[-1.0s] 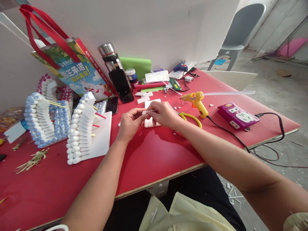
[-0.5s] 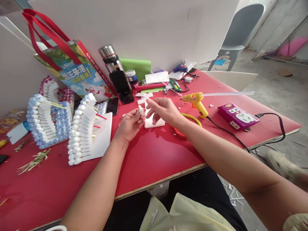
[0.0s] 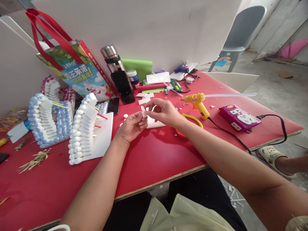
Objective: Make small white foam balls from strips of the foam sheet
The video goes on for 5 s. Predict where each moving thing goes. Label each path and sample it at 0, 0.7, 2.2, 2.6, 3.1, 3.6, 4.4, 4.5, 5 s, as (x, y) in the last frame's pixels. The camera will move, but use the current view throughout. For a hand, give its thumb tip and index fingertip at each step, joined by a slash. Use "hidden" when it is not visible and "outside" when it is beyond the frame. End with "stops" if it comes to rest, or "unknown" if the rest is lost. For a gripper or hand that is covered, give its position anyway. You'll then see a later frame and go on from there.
small white foam strip: (144, 112) (149, 115) (149, 111) (148, 113) (146, 112) (138, 109) (146, 112) (146, 112) (144, 113)
right hand: (146, 112)/(145, 109) (153, 117)/(148, 116) (149, 115)/(150, 114) (151, 114)/(152, 116) (150, 115)/(149, 117) (151, 109)/(149, 110) (149, 114)/(150, 115) (148, 114)/(150, 115) (146, 113)/(149, 114)

